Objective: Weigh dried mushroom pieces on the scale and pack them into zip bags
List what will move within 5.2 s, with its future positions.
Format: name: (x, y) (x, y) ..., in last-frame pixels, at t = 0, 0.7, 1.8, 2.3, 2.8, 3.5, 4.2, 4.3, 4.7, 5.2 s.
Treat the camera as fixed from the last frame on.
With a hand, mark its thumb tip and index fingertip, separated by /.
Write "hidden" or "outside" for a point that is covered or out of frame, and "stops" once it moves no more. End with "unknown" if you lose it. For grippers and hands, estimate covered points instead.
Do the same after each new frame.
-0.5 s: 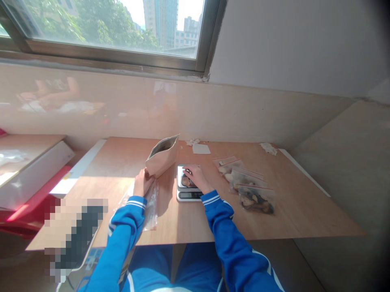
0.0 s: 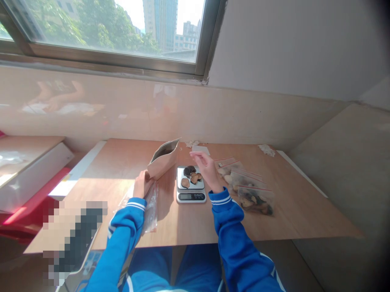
brown paper pouch with red label: (163, 161) (166, 171) (164, 170) hidden hidden (166, 166) stops

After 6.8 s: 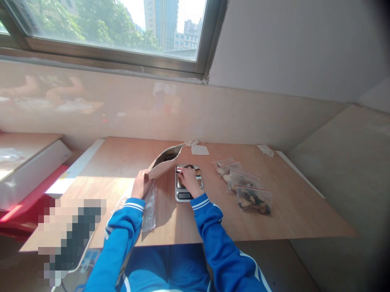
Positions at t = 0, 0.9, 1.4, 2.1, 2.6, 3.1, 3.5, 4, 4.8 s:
brown paper pouch with red label: (164, 163) (166, 173) (168, 175) (165, 171) (166, 164) (162, 160) (160, 159) (156, 156) (153, 150)
left hand: (151, 178)/(150, 173) (149, 178)/(152, 171) (150, 178)/(152, 171) (149, 179)/(151, 172) (151, 179)/(151, 172) (151, 176)/(149, 172) (148, 176)/(147, 173) (147, 176)/(144, 175) (144, 205)/(139, 207)

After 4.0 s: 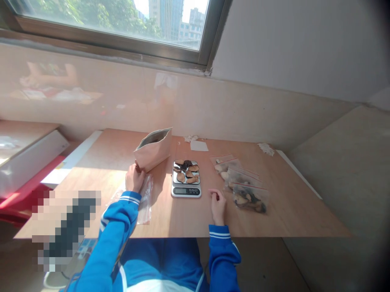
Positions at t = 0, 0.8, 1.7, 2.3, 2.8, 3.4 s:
brown paper pouch with red label: (154, 150) (149, 143) stops
clear zip bag with red seal: hidden (137, 196) (157, 179) (164, 184) stops
left hand: (144, 170)/(141, 169) (140, 198)/(134, 200) (157, 176)/(151, 184) (165, 176)/(159, 185) unknown
right hand: (215, 194)/(210, 192) (214, 193)/(209, 192) (191, 177)/(189, 172) (187, 177)/(186, 176) (180, 166)/(180, 176) (177, 163)/(175, 159)

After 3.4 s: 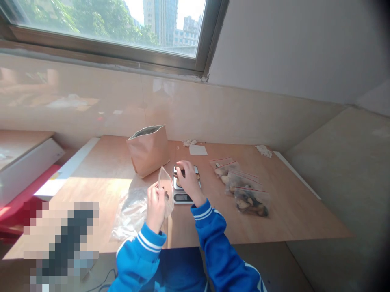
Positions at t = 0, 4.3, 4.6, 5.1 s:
clear zip bag with red seal: (165, 191) (164, 188) (174, 193) (181, 197)
portion of dried mushroom slices: (182, 173) (165, 187) (173, 196) (181, 201)
right hand: (177, 170)/(175, 165) (167, 208)/(169, 185) (192, 191)/(181, 188) (200, 187)/(195, 186)

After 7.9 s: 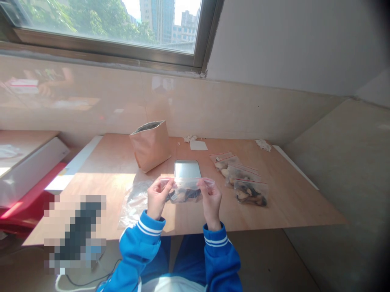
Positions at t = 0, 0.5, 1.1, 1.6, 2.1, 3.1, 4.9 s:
brown paper pouch with red label: (151, 146) (151, 146) (151, 146) (151, 146) (151, 146) hidden (166, 173)
clear zip bag with red seal: (185, 190) (184, 191) (184, 192) (183, 193) (184, 192) (214, 166) (212, 166)
portion of dried mushroom slices: (184, 195) (184, 195) (183, 195) (183, 196) (184, 197) (212, 169) (211, 169)
left hand: (173, 181)/(173, 181) (177, 183)/(176, 184) (181, 186)/(180, 187) (183, 187)/(183, 187) (178, 182)/(181, 184) unknown
right hand: (199, 181)/(197, 183) (195, 183)/(194, 185) (189, 185)/(188, 186) (185, 186)/(185, 187) (197, 182)/(188, 188) (222, 150)/(224, 153) (161, 168)/(156, 164)

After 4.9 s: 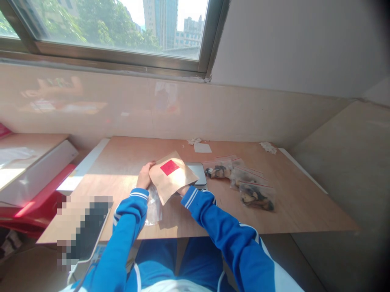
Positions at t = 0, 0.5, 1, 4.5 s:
brown paper pouch with red label: (171, 175) (166, 167) (167, 161) hidden
handful of dried mushroom slices: hidden (175, 171) (195, 160) (193, 175)
right hand: (167, 170)/(162, 166) (175, 175)/(172, 179) (197, 165)/(195, 165) (191, 167)/(187, 164)

